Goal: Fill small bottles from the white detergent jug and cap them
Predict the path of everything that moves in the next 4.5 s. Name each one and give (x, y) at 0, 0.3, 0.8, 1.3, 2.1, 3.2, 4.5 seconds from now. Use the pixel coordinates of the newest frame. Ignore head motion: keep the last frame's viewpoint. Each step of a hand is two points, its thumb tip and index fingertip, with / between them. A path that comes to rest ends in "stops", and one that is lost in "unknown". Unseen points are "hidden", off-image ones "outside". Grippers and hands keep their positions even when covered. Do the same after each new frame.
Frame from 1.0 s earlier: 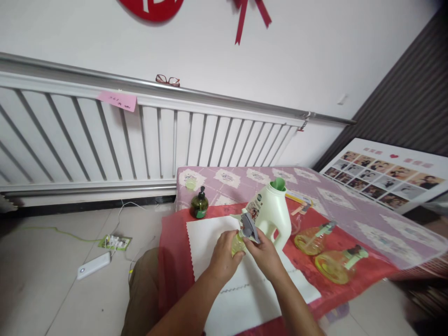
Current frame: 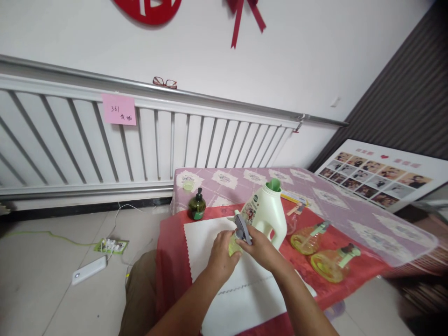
left hand: (237, 255)/(235, 232) (236, 247)/(237, 235) (236, 243)/(238, 233) (236, 243)/(240, 232) (235, 254)/(235, 240) (235, 251)/(233, 231) (237, 256)/(232, 232)

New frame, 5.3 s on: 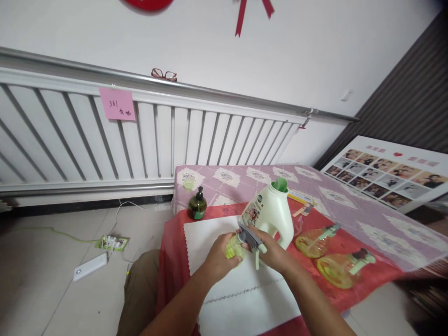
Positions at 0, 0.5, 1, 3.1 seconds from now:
left hand: (239, 259)/(236, 235) (239, 259)/(236, 235) (242, 257)/(244, 242) (242, 245)/(236, 235)
right hand: (242, 243)/(235, 234) (239, 241)/(239, 238) (237, 239)/(244, 241) (241, 243)/(240, 232)

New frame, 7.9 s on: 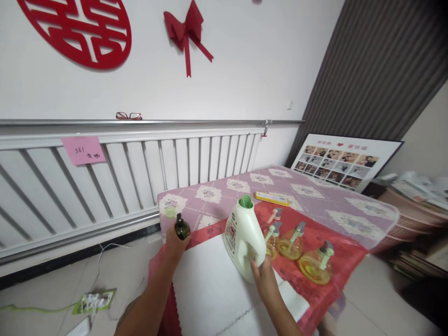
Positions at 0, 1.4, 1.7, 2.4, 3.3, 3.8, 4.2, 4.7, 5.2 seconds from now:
dark green round bottle: (182, 231) (221, 298) stops
black pump cap with tube: (179, 218) (224, 281) (224, 280) (222, 278) (223, 277) (234, 268) (315, 278) (295, 285) (284, 291)
left hand: (188, 233)/(178, 221) (225, 301)/(218, 274) (222, 301)/(218, 275) (223, 299)/(220, 275) (222, 305)/(215, 276) (224, 308)/(216, 274) stops
right hand: (252, 258)/(255, 251) (223, 286)/(220, 276) (221, 285)/(227, 266) (223, 288)/(230, 265) (222, 288)/(224, 265) (230, 274)/(229, 260) (302, 277)/(306, 271) (288, 278)/(291, 276) (282, 294)/(282, 284)

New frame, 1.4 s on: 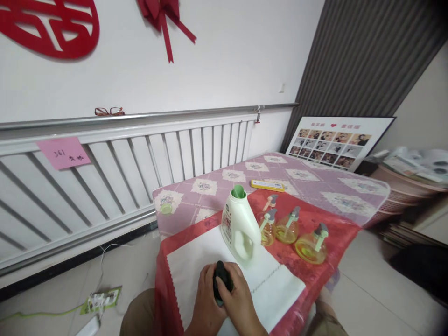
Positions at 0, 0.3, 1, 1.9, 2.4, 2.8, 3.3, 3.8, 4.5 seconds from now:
black pump cap with tube: (221, 272) (221, 271) (220, 268) (220, 268) (230, 259) (310, 262) (292, 268) (281, 274) hidden
right hand: (221, 277)/(217, 267) (218, 276)/(224, 257) (221, 278)/(227, 255) (220, 279)/(221, 256) (226, 265)/(225, 252) (297, 262)/(301, 255) (284, 263)/(288, 260) (279, 277)/(279, 268) (247, 238)/(250, 232)

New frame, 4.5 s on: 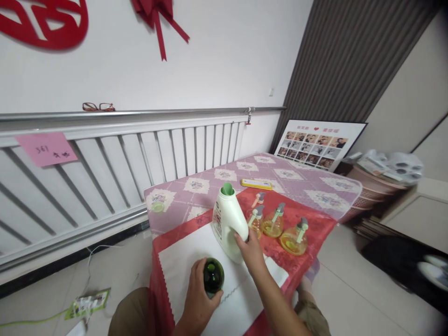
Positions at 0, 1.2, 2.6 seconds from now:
dark green round bottle: (213, 276) (211, 268) (209, 261)
white detergent jug: (230, 224) (283, 270) (260, 263)
left hand: (213, 290)/(204, 261) (212, 284)/(199, 254) (211, 278)/(198, 249)
right hand: (236, 232)/(239, 227) (292, 258)/(286, 243) (249, 245)/(261, 248)

